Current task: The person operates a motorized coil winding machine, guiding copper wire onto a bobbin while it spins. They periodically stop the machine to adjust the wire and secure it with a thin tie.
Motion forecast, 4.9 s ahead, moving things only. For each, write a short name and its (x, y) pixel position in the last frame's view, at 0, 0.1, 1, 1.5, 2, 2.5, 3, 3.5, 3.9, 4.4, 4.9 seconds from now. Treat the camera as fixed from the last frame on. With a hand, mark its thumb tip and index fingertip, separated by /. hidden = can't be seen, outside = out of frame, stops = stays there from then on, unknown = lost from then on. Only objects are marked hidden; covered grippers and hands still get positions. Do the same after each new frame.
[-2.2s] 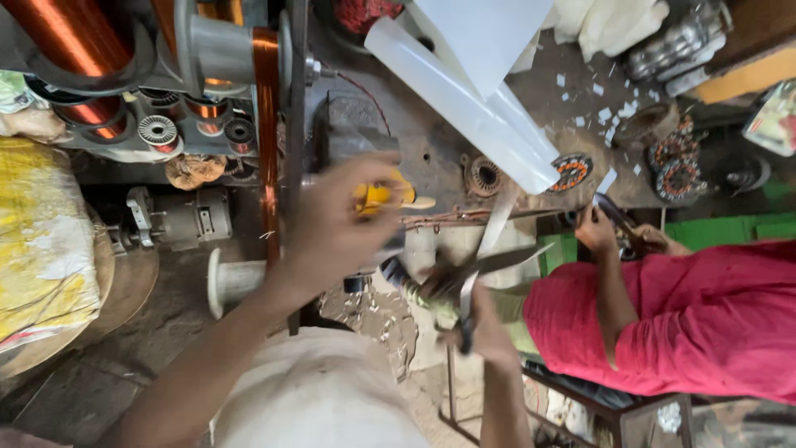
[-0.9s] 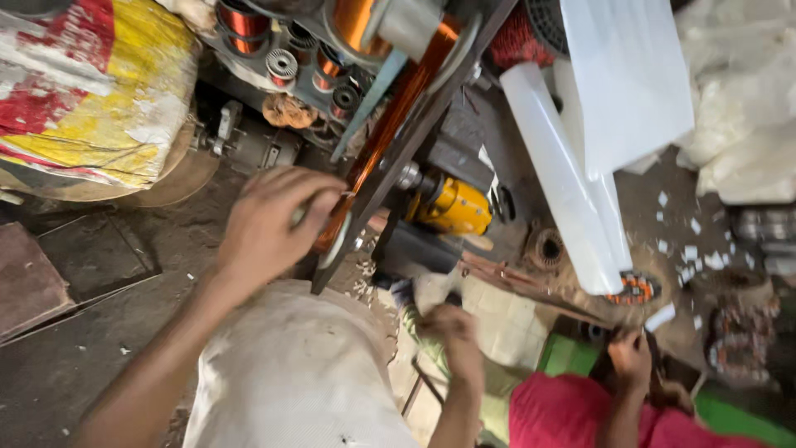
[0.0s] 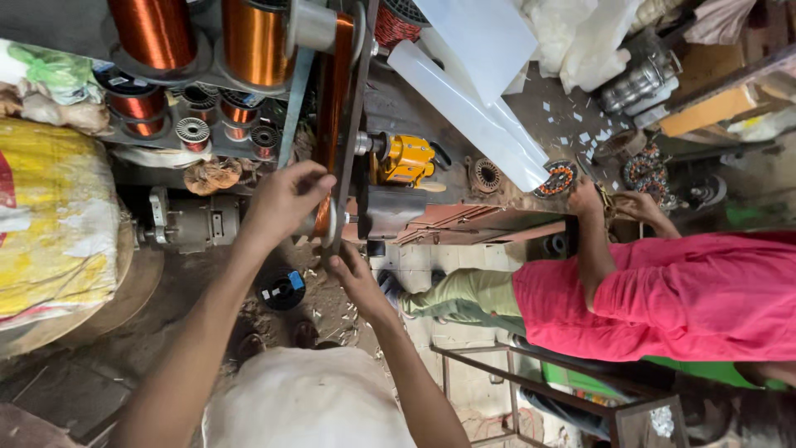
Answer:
winding arm with two bobbins and copper coil: (341, 131) (344, 129) (350, 137) (347, 146) (369, 173) (344, 141) (348, 127) (344, 138) (342, 141) (349, 173) (340, 141)
yellow crank handle: (420, 182) (420, 182) (420, 182) (420, 182) (436, 186) (432, 177) (435, 191) (439, 196) (452, 189) (458, 152) (434, 155)
left hand: (333, 183)/(326, 179) (336, 183)/(327, 179) (346, 43)/(343, 1) (321, 289)/(321, 274) (317, 278)/(323, 269) (304, 258)/(307, 260) (301, 284)/(303, 283) (302, 305)/(307, 308) (303, 299)/(306, 299) (307, 298)/(312, 301) (297, 321)/(303, 322)
right hand: (331, 261)/(329, 238) (334, 258)/(329, 238) (331, 262)/(335, 233) (360, 277)/(347, 260) (432, 228)/(381, 235) (435, 223)/(435, 198) (444, 223)/(447, 219) (455, 213)/(462, 224) (488, 177)/(493, 201) (486, 112)/(485, 131) (431, 153)/(436, 146)

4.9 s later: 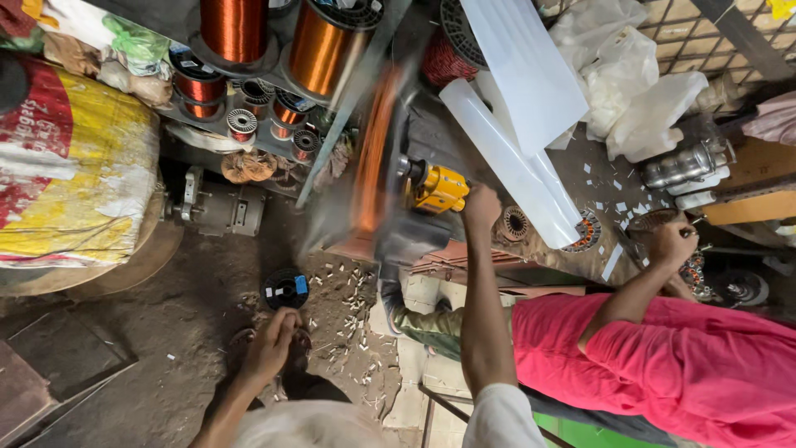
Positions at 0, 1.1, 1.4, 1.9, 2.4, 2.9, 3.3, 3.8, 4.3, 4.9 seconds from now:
winding arm with two bobbins and copper coil: (378, 159) (374, 158) (377, 143) (374, 151) (384, 158) (378, 151) (375, 155) (383, 136) (375, 137) (378, 147)
yellow crank handle: (465, 193) (479, 179) (463, 192) (479, 217) (463, 182) (474, 225) (473, 169) (464, 216) (471, 167) (479, 219)
left hand: (292, 319)/(298, 321) (291, 324)/(295, 328) (287, 334)/(292, 339) stops
right hand: (461, 189)/(468, 184) (488, 161)/(495, 164) (454, 201)/(460, 194) (511, 209)/(510, 222) (473, 170)/(472, 166) (498, 223)/(499, 235) (483, 163)/(490, 158) (488, 240)/(481, 238) (482, 166)/(487, 163) (507, 211)/(514, 208)

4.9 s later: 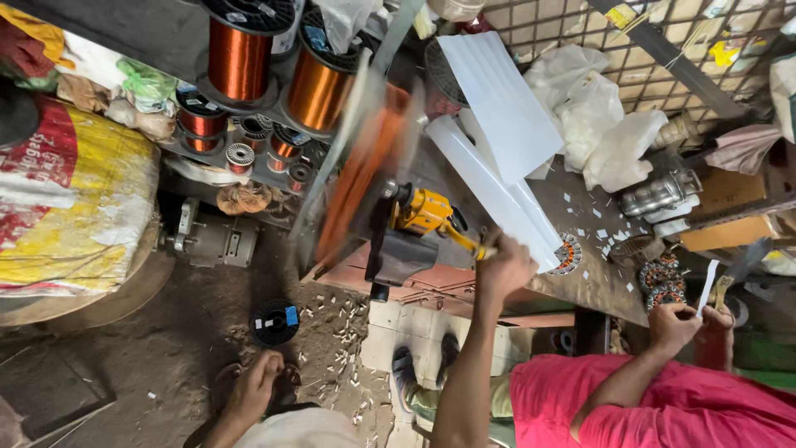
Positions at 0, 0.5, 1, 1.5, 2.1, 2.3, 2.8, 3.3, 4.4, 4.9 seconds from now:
yellow crank handle: (461, 239) (444, 212) (462, 234) (448, 208) (455, 236) (466, 219) (446, 213) (455, 238) (444, 229) (462, 236)
left hand: (274, 361)/(277, 363) (273, 360)/(277, 365) (277, 357)/(279, 360) (279, 353)/(282, 355) (281, 348)/(283, 350) (282, 349)/(285, 352) (282, 352)/(284, 355) (283, 350)/(285, 351) (286, 342)/(288, 345) (289, 333)/(291, 337)
right hand: (486, 230)/(492, 227) (446, 207)/(452, 203) (494, 224)/(489, 242) (453, 196)/(457, 188) (481, 237)/(478, 249) (499, 197)/(498, 209) (447, 215)/(454, 214) (475, 244)/(474, 258) (448, 258)/(447, 252) (491, 232)/(485, 247)

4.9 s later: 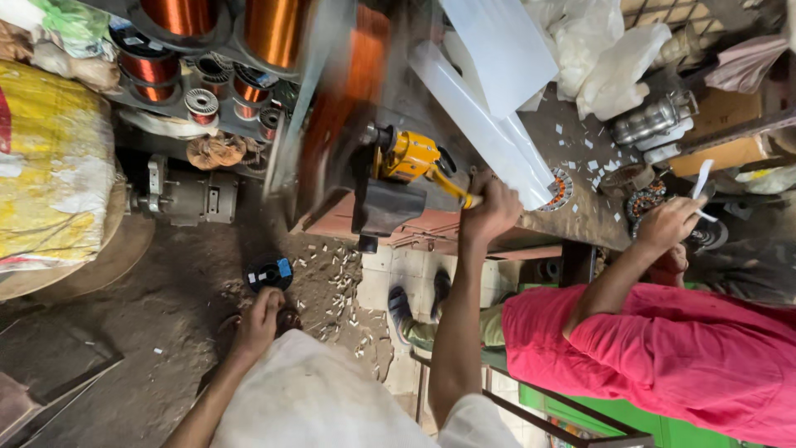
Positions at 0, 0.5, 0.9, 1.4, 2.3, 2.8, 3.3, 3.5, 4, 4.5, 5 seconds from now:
winding arm with two bobbins and copper coil: (348, 115) (340, 122) (355, 110) (338, 155) (333, 121) (331, 125) (328, 76) (329, 95) (310, 99) (244, 144) (311, 124)
yellow crank handle: (450, 187) (455, 147) (436, 143) (433, 172) (427, 176) (439, 150) stops
thin tie wire: hidden hidden hidden hidden hidden hidden hidden hidden (424, 139) (413, 159) (423, 159)
left hand: (276, 296)/(280, 299) (280, 291)/(283, 293) (277, 288)/(281, 290) (275, 289)/(279, 292) (275, 289)/(278, 291) (280, 248)/(283, 247) (294, 120)/(304, 106) (308, 145)/(305, 130) (295, 161)/(284, 154) (233, 208)/(227, 221) (287, 195)/(286, 184)
right hand: (483, 178)/(476, 195) (472, 130)/(480, 129) (444, 141)/(447, 137) (425, 183)/(433, 175) (431, 192)/(426, 183) (302, 298)/(304, 273) unknown

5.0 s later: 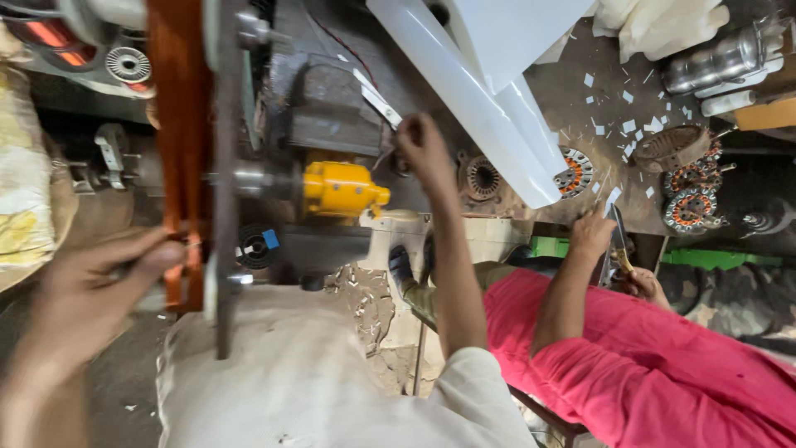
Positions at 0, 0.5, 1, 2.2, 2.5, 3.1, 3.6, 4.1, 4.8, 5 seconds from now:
winding arm with two bobbins and copper coil: (197, 149) (252, 168) (249, 182) (250, 183) (241, 183) stops
thin tie wire: (383, 157) (362, 126) (212, 224) (176, 212) (188, 225) (187, 207) (198, 209) (163, 206) (353, 135) hidden
left hand: (165, 264)/(172, 238) (175, 252)/(190, 215) (163, 249)/(173, 211) (151, 240)/(163, 189) (172, 258)/(168, 192) (158, 251)/(160, 196) (159, 224)/(164, 206) (107, 223)/(122, 206) (105, 222)/(119, 198) (119, 289)/(147, 245)
right hand: (397, 131)/(400, 126) (389, 181)/(370, 157) (198, 224)/(177, 211) (190, 219)/(162, 202) (169, 243)/(142, 227) (186, 225)/(163, 204) (199, 228)/(176, 207) (177, 231)/(166, 205) (362, 152)/(359, 134) (437, 163)/(435, 135)

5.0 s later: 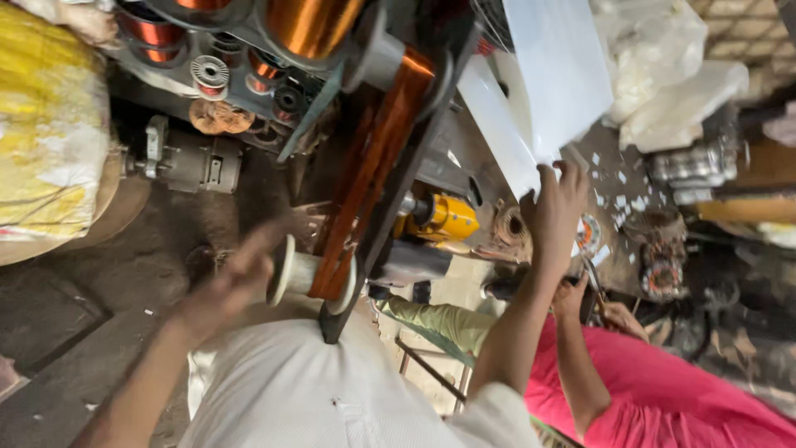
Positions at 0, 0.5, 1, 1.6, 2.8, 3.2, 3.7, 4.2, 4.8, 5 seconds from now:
winding arm with two bobbins and copper coil: (378, 179) (358, 169) (377, 207) (336, 191) (394, 200) (378, 201) (359, 179) (405, 166) (413, 181) (423, 185)
yellow crank handle: hidden (439, 241) (461, 245) (452, 222) hidden (476, 228) (468, 222) (470, 226) (473, 231) (482, 234)
left hand: (272, 259)/(282, 225) (282, 356)/(289, 353) (322, 366)/(327, 347) (316, 299)/(315, 290) (279, 286)/(294, 279) (277, 281)/(295, 280) (296, 316)/(305, 316) (300, 252)/(307, 222) (428, 110)/(421, 110) (424, 178)/(437, 167)
right hand: (529, 193)/(534, 170) (326, 315)/(340, 280) (377, 355)/(399, 282) (483, 213)/(468, 228) (329, 280)/(344, 248) (331, 317)/(335, 299) (311, 316)/(308, 300) (491, 133)/(497, 78) (432, 203)/(461, 161) (453, 225)/(500, 140)

